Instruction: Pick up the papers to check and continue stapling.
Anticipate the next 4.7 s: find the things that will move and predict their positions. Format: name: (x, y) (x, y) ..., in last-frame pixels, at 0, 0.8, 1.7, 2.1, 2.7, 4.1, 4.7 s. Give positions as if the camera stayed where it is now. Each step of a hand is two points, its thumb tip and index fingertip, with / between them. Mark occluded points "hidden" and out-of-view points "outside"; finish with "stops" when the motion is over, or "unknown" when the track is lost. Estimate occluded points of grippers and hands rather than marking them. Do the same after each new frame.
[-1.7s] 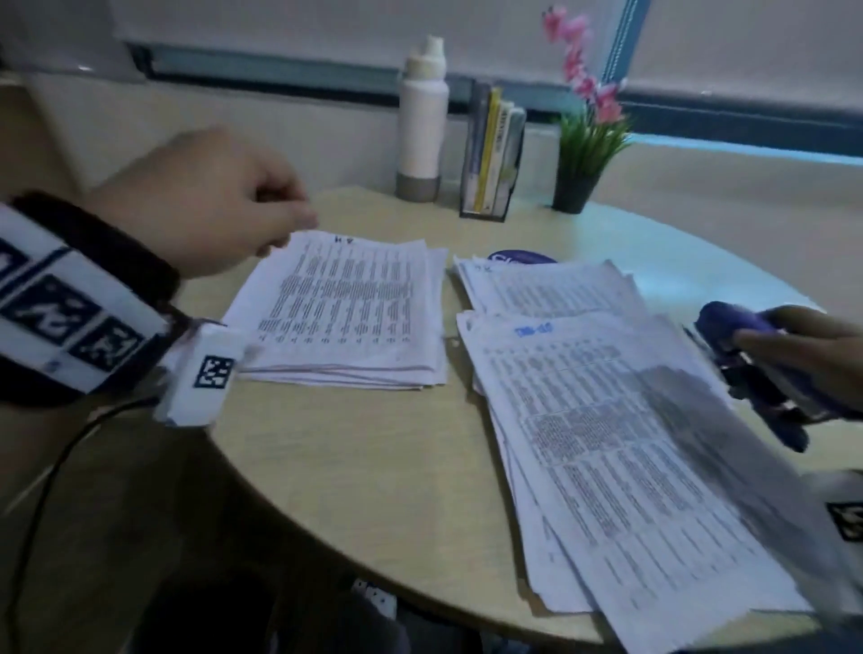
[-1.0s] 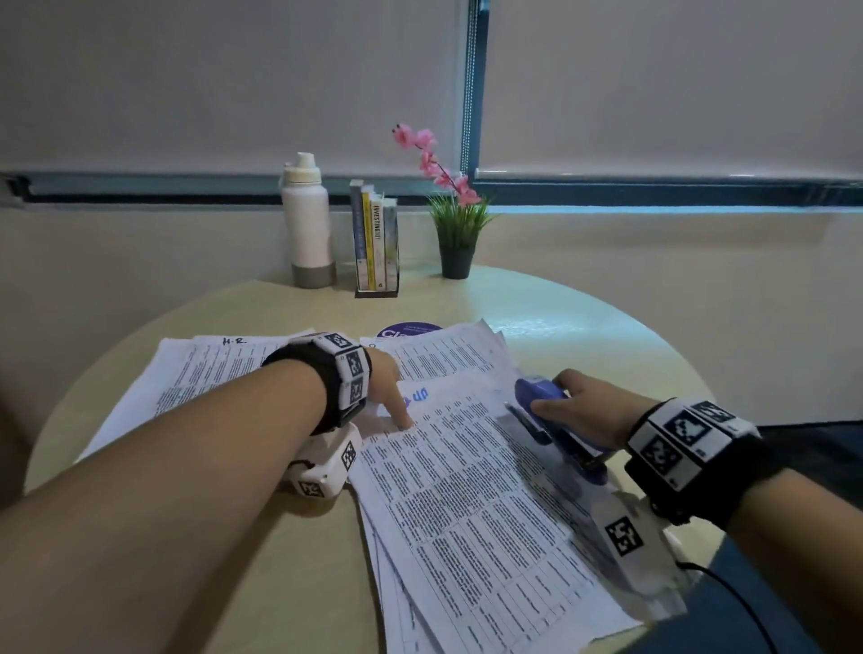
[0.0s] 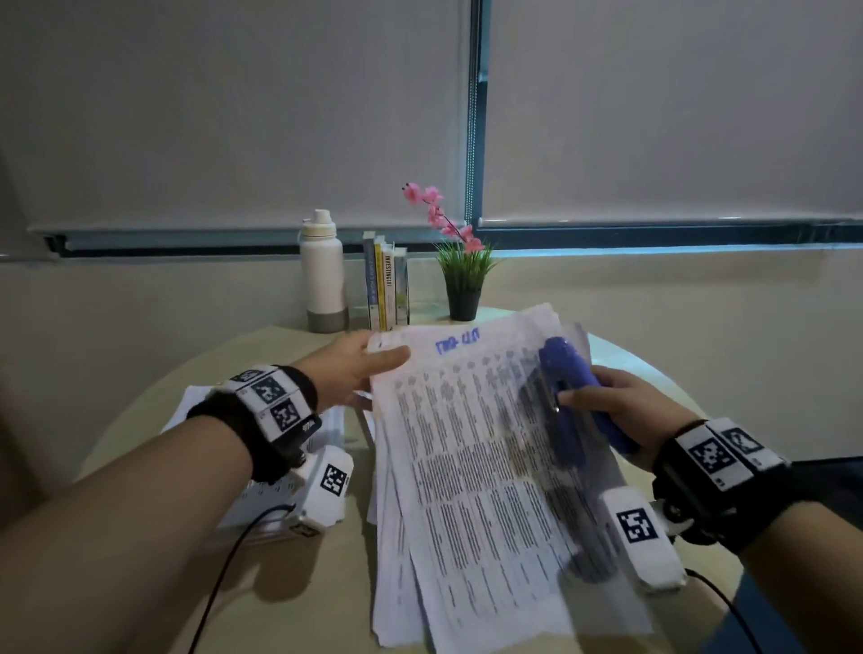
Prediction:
blue stapler: (577, 394) (577, 327) (570, 307) (569, 328) (568, 334) (481, 384) (459, 378)
paper packet with blue heading: (485, 465) (484, 350) (473, 348) (475, 357) (481, 366) (463, 570) (459, 577)
left hand: (425, 359)/(409, 355) (430, 286)/(433, 270) (418, 245)/(425, 205) (413, 243)/(418, 215) (427, 260)/(434, 252) (427, 451)/(414, 441) (434, 444)/(413, 435)
right hand: (551, 401)/(550, 394) (554, 336)/(546, 308) (549, 322)/(532, 295) (548, 339)/(534, 310) (544, 345)/(534, 318) (447, 365)/(478, 363) (439, 345)/(445, 371)

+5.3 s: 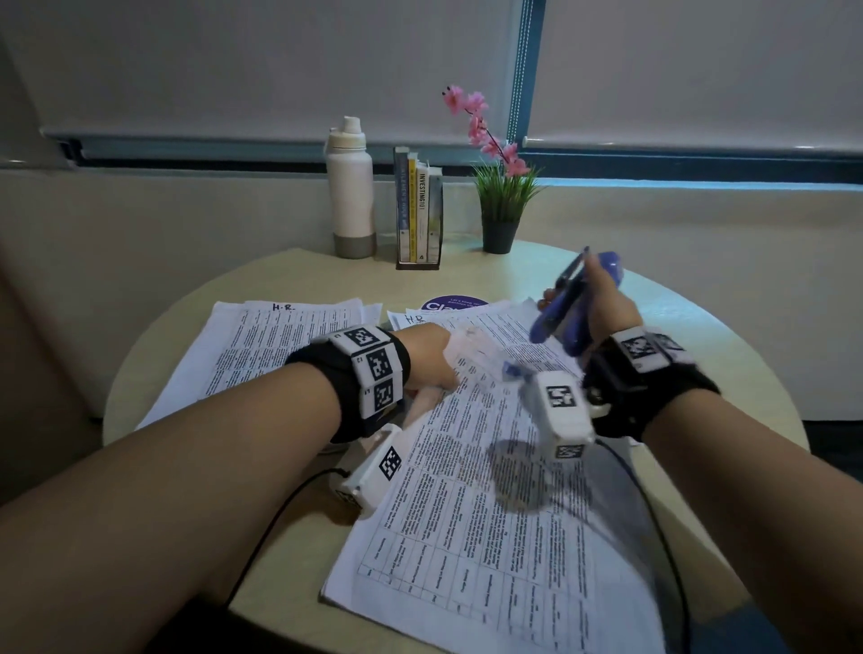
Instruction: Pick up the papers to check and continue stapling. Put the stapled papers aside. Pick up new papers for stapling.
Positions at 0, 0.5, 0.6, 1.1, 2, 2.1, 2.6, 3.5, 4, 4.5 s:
blue stapler: (574, 305) (631, 398) (625, 391) (616, 393) (628, 407) (634, 408) (636, 411) (568, 395) (528, 402) (490, 373)
paper packet with blue heading: (492, 479) (506, 396) (504, 391) (334, 322) (263, 350) stops
paper packet with large H.R corner label: (485, 325) (485, 325) (485, 325) (485, 325) (507, 378) (510, 377) (511, 375) (566, 486) (564, 499) (558, 491)
left hand: (459, 379)/(448, 363) (436, 322)/(458, 305) (442, 320)/(445, 300) (263, 318)/(278, 293) (499, 426)/(482, 370) (489, 411)/(461, 359) (440, 350)/(438, 323) (492, 435)/(453, 400) (503, 475)/(473, 438) (502, 468)/(472, 424)
right hand: (576, 250)/(550, 294) (599, 348)/(594, 390) (597, 344)/(590, 386) (591, 346)/(578, 390) (603, 363)/(603, 397) (607, 364)/(606, 398) (602, 367)/(603, 403) (522, 389)/(555, 400) (508, 377)/(508, 350) (498, 385)/(494, 365)

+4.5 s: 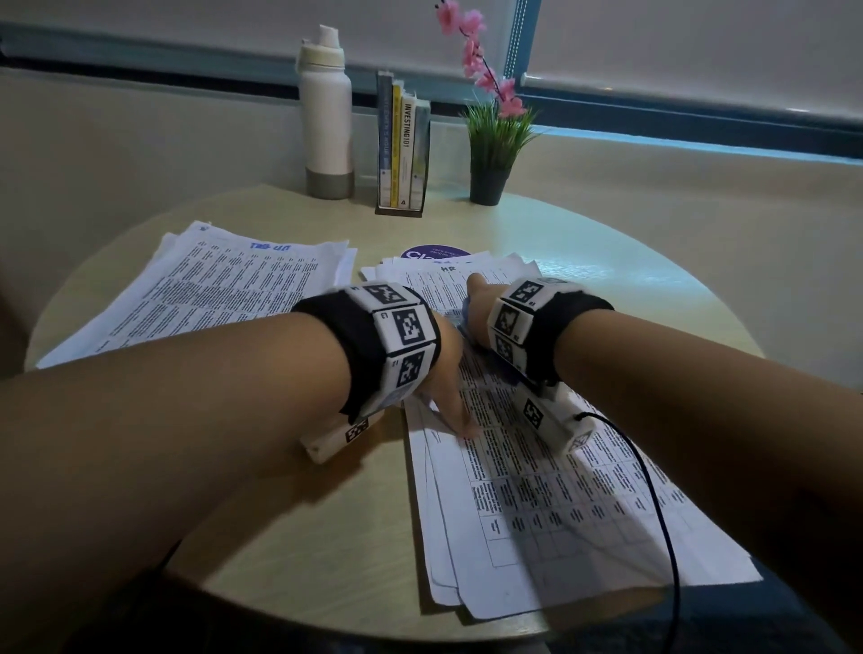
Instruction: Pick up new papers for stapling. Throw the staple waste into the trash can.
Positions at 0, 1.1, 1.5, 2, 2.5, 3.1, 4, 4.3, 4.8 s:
blue stapler: (472, 328) (565, 355) (549, 347) (527, 330) (517, 315) (578, 307) hidden hidden hidden
paper packet with large H.R corner label: (537, 452) (524, 442) (523, 450) (525, 446) (528, 446) (497, 415) stops
left hand: (480, 426)/(450, 380) (517, 435)/(484, 365) (515, 430)/(502, 345) (514, 426)/(500, 340) (514, 423)/(498, 338) (558, 294)/(529, 300) unknown
right hand: (480, 341)/(476, 320) (548, 334)/(544, 305) (543, 321)/(532, 306) (521, 321)/(520, 299) (519, 308)/(523, 291) (566, 291)/(566, 251) unknown

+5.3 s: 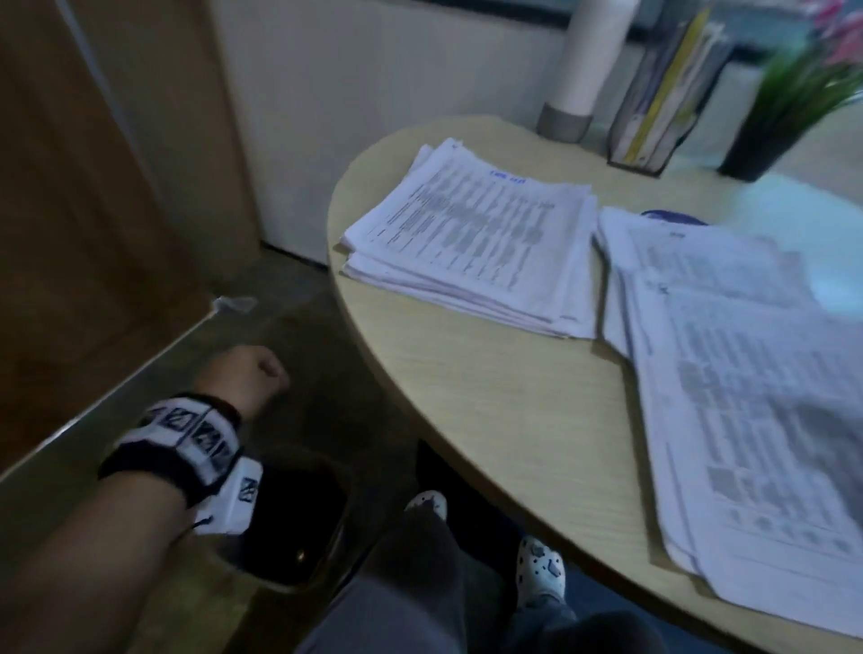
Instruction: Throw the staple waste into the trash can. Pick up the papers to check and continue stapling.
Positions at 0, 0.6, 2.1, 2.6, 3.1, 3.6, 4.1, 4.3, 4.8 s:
paper packet with large H.R corner label: (769, 425) (769, 425) outside outside outside outside outside outside outside

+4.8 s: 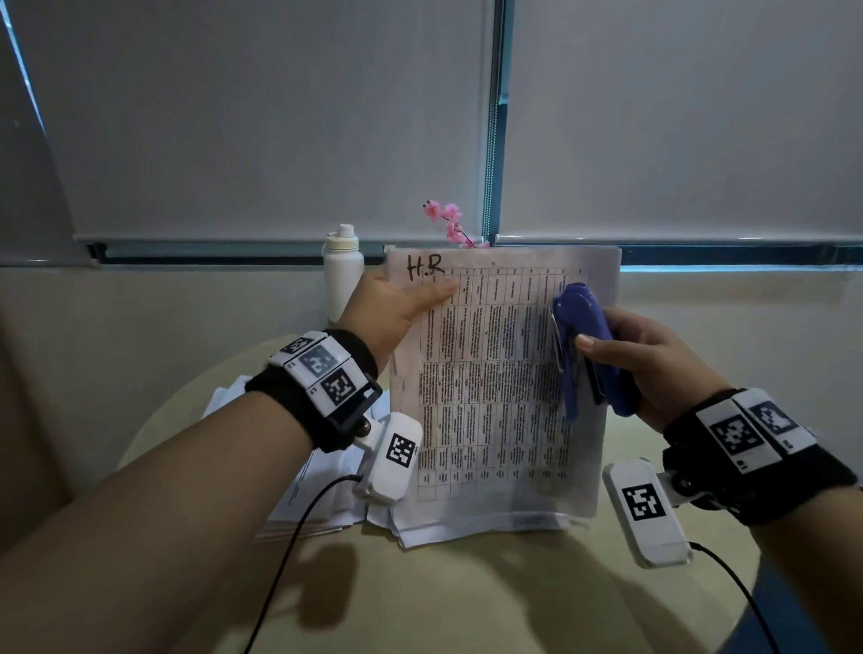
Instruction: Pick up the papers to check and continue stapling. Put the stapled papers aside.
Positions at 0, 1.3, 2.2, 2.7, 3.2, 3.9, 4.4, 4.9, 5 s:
blue stapler: (588, 348) (510, 383) (476, 396) (522, 391) (565, 465) (590, 456) (593, 456) (573, 477) (586, 482)
paper packet with large H.R corner label: (495, 382) (474, 574) (473, 595) (464, 560) (461, 482) (280, 437) (277, 448) (261, 430) (261, 430)
paper packet with small HR heading: (465, 531) (465, 531) (465, 531) (465, 531) (465, 531) (465, 531) (465, 531) (453, 448) (464, 448)
left hand: (452, 286)/(453, 277) (457, 462)/(442, 453) (461, 459)/(452, 452) (454, 445)/(443, 442) (422, 386)/(417, 383) (223, 426)/(226, 411) (226, 435)/(224, 395) (417, 433)/(399, 409) (426, 446)/(405, 419)
right hand: (592, 351)/(555, 318) (493, 362)/(498, 367) (454, 358)/(460, 386) (529, 341)/(506, 388) (528, 419)/(523, 460) (565, 407)/(549, 437) (569, 409)/(552, 438) (538, 435)/(541, 478) (551, 444)/(553, 482)

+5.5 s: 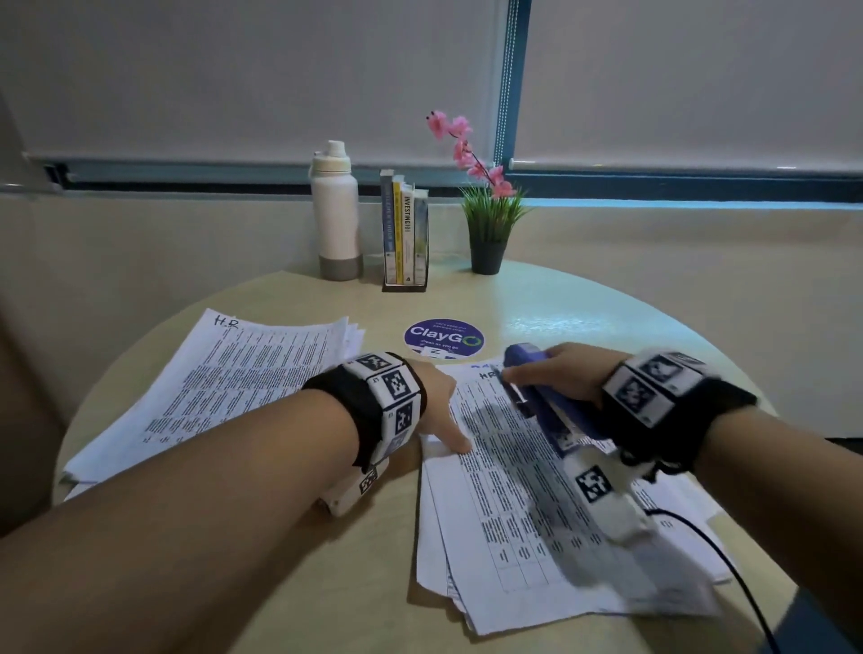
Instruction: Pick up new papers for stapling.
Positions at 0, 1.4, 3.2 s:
blue stapler: (547, 398) (481, 356) (534, 359)
paper packet with small HR heading: (546, 485) (540, 498) (562, 499)
left hand: (472, 443)/(435, 408) (475, 460)/(434, 423) (538, 478)/(528, 398)
right hand: (494, 371)/(518, 388) (472, 354)/(467, 340) (526, 340)/(532, 324)

